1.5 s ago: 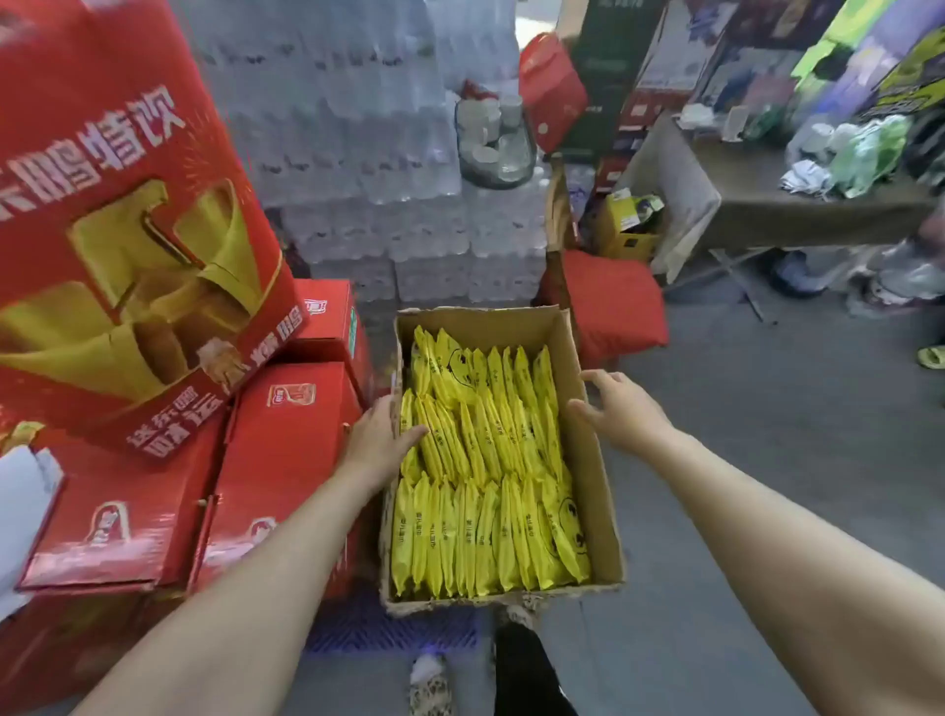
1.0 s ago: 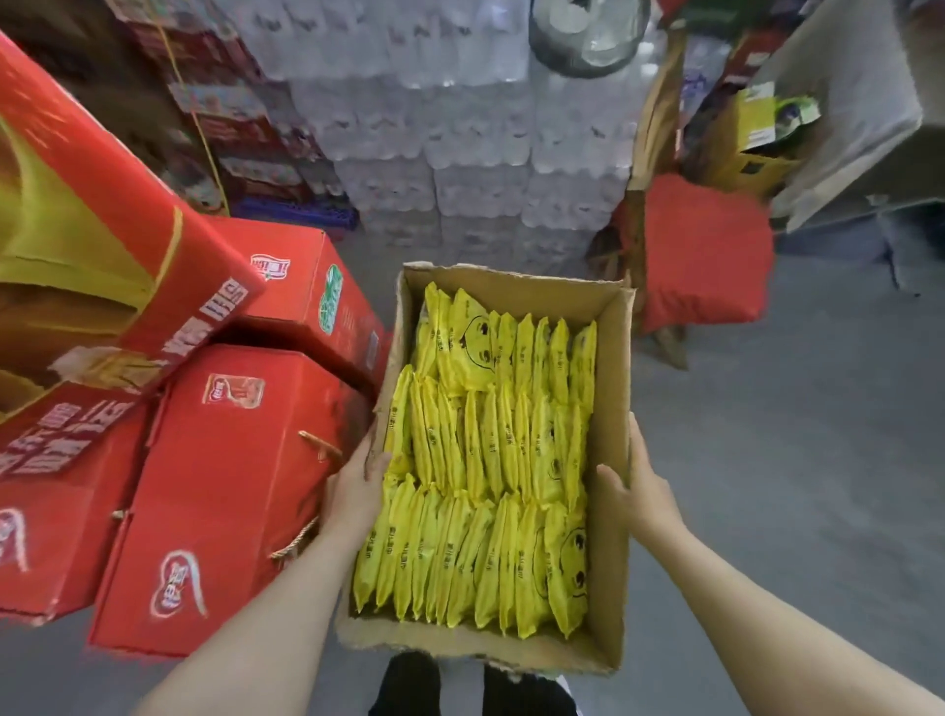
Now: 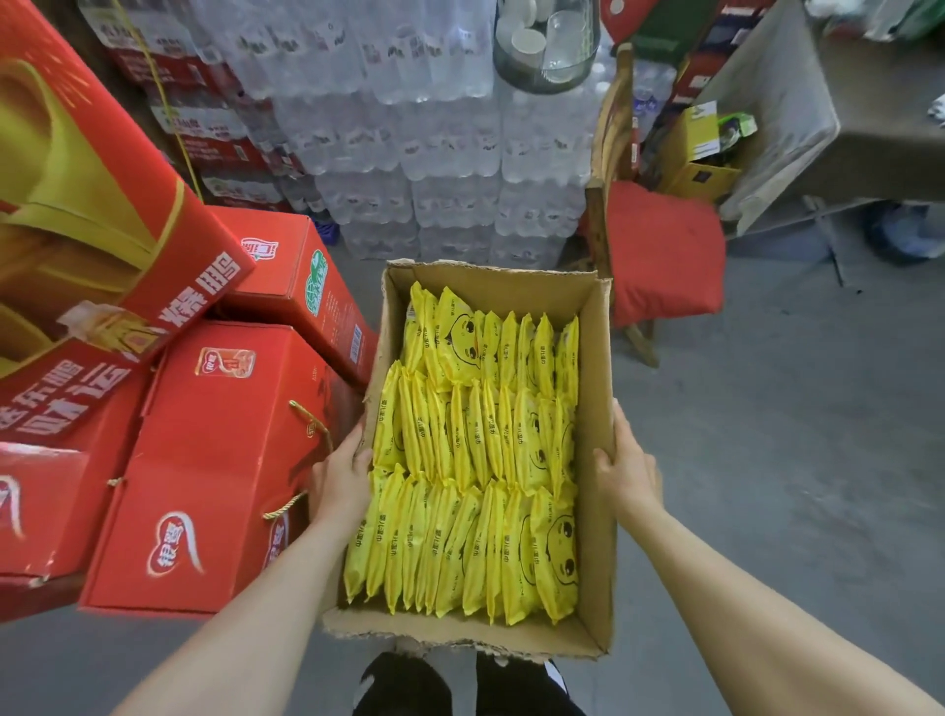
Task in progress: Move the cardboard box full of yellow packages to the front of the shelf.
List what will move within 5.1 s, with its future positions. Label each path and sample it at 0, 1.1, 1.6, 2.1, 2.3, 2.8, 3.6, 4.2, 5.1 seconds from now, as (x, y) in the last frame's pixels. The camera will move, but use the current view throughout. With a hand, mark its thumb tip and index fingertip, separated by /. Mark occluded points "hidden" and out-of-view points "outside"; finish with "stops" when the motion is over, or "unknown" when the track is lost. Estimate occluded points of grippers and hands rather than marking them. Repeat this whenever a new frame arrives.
open cardboard box of yellow packages: (477, 458) outside outside outside hidden hidden hidden hidden hidden
left hand: (364, 449)/(360, 418) outside outside unknown
right hand: (602, 450)/(619, 397) outside outside unknown

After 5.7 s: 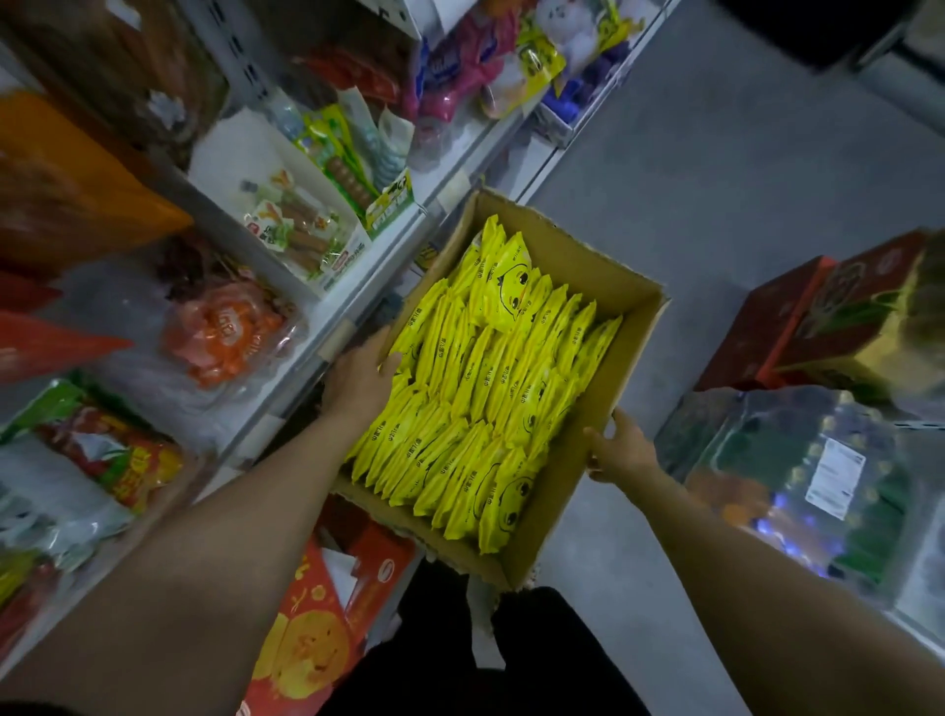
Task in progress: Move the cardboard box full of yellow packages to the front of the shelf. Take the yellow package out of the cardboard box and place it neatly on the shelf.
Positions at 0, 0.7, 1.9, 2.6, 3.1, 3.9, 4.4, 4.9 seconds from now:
yellow duck-print package: hidden hidden (514, 500) (526, 267) outside outside outside outside
yellow duck-print package: hidden hidden (548, 377) (589, 193) outside outside outside outside
left hand: (398, 352)/(390, 329) (507, 456)/(490, 458) (483, 475)/(483, 491) (549, 271)/(491, 271) outside outside outside outside
right hand: (587, 430)/(603, 410) (580, 390)/(565, 372) (551, 344)/(561, 345) (616, 194)/(601, 194) outside outside outside outside

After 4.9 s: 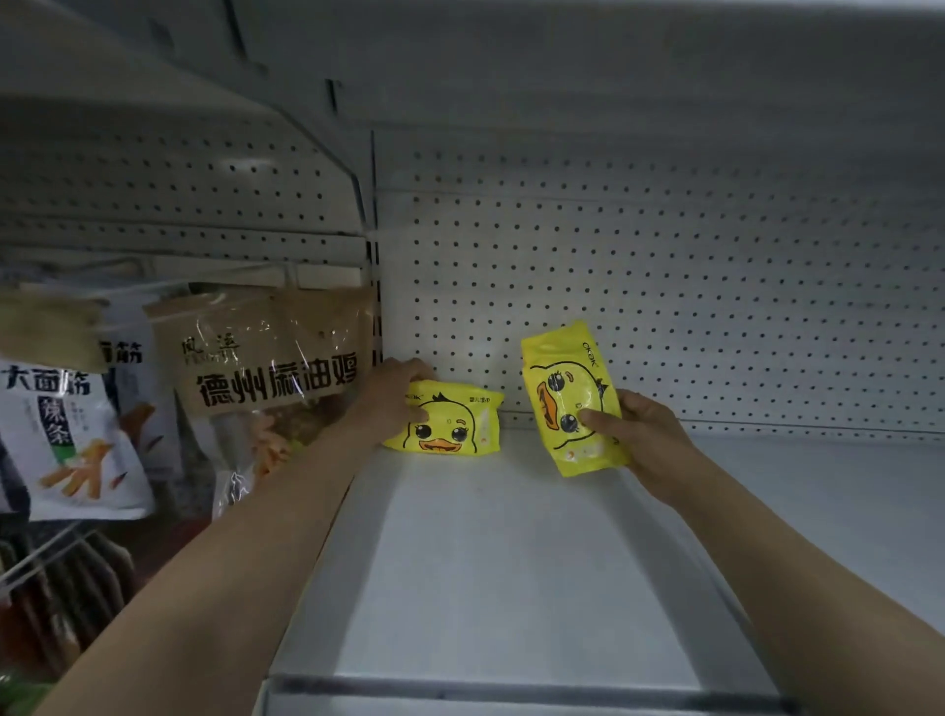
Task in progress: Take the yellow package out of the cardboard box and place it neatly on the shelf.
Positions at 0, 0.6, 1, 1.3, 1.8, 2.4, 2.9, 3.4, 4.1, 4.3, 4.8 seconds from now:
yellow duck-print package: (444, 419) (450, 405) (449, 406) (409, 400) hidden hidden hidden hidden hidden hidden hidden
yellow duck-print package: (573, 399) (570, 399) (559, 398) (478, 422) (444, 414) (437, 414) (418, 399) (433, 389) stops
left hand: (425, 418)/(431, 382) (423, 408)/(420, 369) (428, 394)/(415, 368) (414, 402)/(404, 378) (415, 436)/(417, 407) (420, 432)/(415, 407) (405, 491)/(398, 440) outside outside outside outside
right hand: (580, 419)/(581, 401) (573, 415)/(574, 398) (566, 413)/(576, 397) (492, 431)/(496, 401) (448, 417)/(453, 379) (456, 449)/(456, 393) (464, 465)/(460, 402) outside/(278, 715) outside outside outside

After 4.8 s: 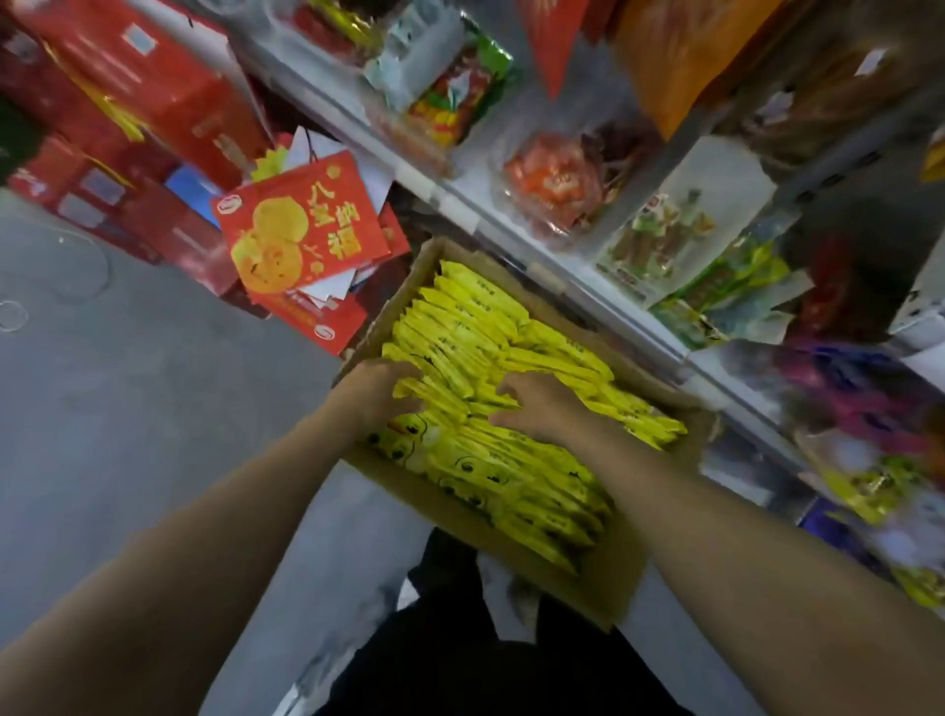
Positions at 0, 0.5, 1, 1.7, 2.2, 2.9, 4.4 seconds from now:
yellow duck-print package: hidden hidden (411, 425) (635, 458) outside outside outside
yellow duck-print package: hidden hidden (470, 431) (761, 402) outside outside outside
left hand: (425, 409)/(419, 377) (409, 423)/(402, 384) (405, 427)/(399, 410) (625, 440)/(605, 447) outside outside outside
right hand: (485, 421)/(498, 395) (440, 409)/(445, 395) (439, 402)/(446, 397) (790, 439)/(781, 414) outside outside outside

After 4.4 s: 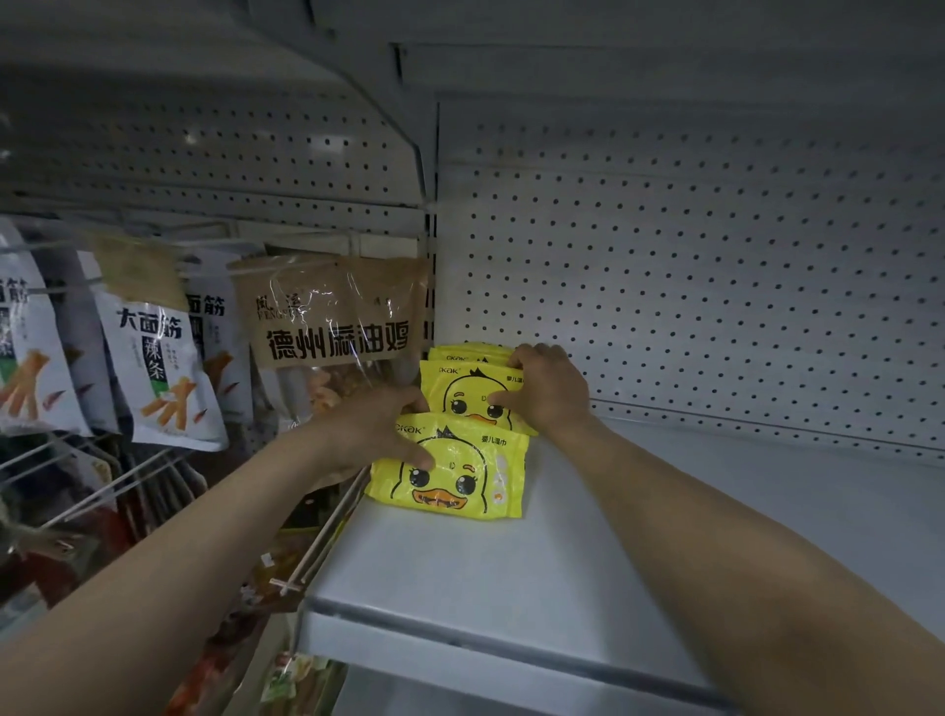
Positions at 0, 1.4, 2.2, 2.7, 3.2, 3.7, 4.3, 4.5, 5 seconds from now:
yellow duck-print package: (450, 468) (476, 414) stops
left hand: (436, 464)/(431, 420) (462, 413)/(441, 365) outside/(166, 677) outside outside outside outside outside outside
right hand: (488, 399)/(510, 363) (502, 409)/(529, 369) outside/(388, 636) outside outside outside outside outside outside

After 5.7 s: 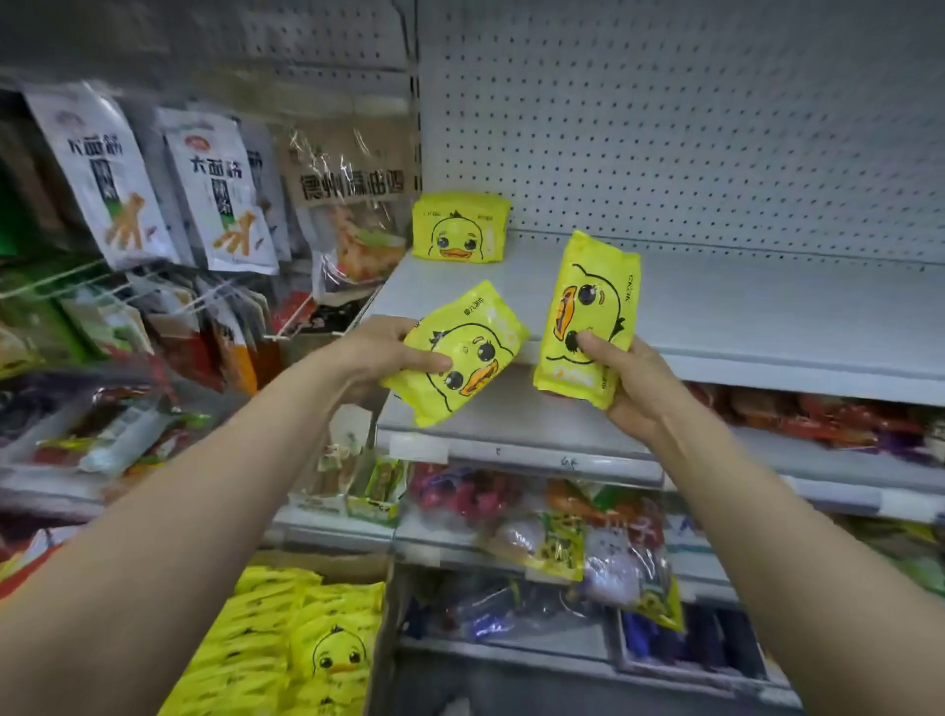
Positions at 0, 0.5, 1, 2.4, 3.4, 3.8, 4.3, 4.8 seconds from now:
yellow duck-print package: (456, 354) (454, 271) (456, 243) hidden hidden hidden hidden hidden
yellow duck-print package: (588, 317) (557, 220) (545, 213) (450, 260) (451, 245) (451, 245) (451, 245) hidden
left hand: (448, 373)/(446, 355) (454, 268)/(444, 250) (450, 242)/(448, 212) (437, 272)/(438, 214) (347, 312)/(316, 254) (172, 402)/(136, 338) (66, 499)/(59, 459) (124, 658)/(138, 624)
right hand: (575, 342)/(567, 329) (547, 226)/(551, 219) (538, 216)/(540, 209) (453, 273)/(450, 219) (400, 292)/(401, 245) (228, 389)/(230, 322) (132, 484)/(140, 451) (179, 661)/(203, 642)

